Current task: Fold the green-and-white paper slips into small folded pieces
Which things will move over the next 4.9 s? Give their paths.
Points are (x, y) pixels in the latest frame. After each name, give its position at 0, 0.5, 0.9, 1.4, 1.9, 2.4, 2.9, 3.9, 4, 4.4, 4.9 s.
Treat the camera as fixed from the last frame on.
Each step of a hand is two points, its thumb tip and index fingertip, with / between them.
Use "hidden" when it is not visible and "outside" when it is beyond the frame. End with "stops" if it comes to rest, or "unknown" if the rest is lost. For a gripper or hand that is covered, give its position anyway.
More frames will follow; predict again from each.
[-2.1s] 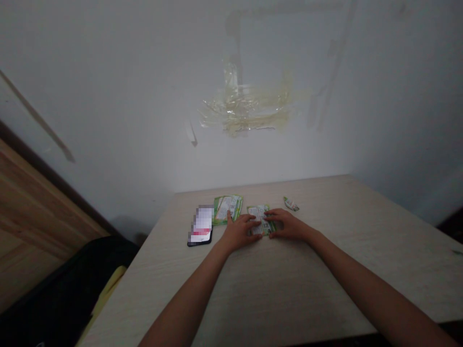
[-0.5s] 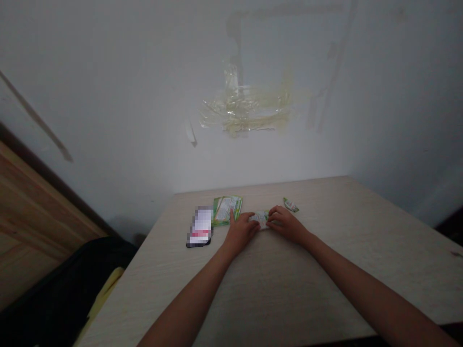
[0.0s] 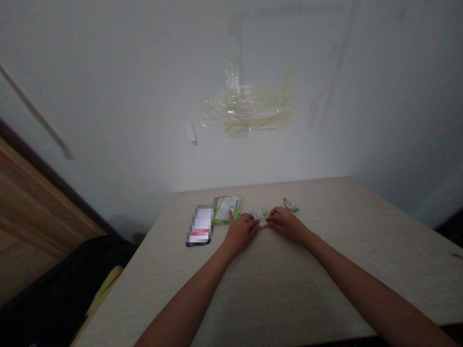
right hand: (270, 223)/(266, 222) (273, 220)/(267, 220) (272, 218)/(266, 215) (269, 222)/(264, 217) stops

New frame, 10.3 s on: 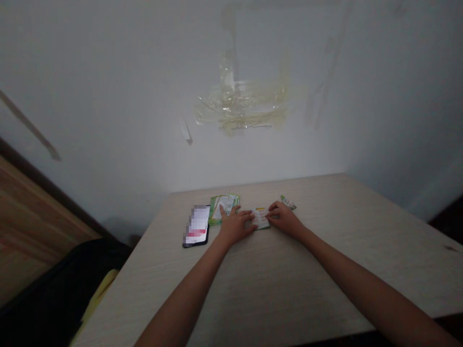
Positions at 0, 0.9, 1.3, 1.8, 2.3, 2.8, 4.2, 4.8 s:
right hand: (268, 218)/(266, 218) (273, 229)/(273, 231) (273, 231)/(274, 233) (268, 224)/(269, 228) (268, 223)/(269, 227) (266, 218)/(266, 221) (265, 215)/(264, 217) (268, 222)/(269, 227)

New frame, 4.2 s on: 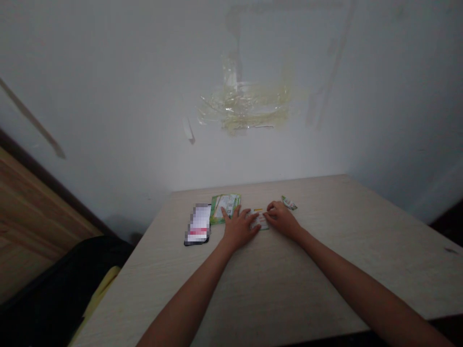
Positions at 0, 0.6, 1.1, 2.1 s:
right hand: (265, 214)/(265, 217) (269, 222)/(270, 227) (271, 226)/(272, 232) (269, 220)/(271, 223)

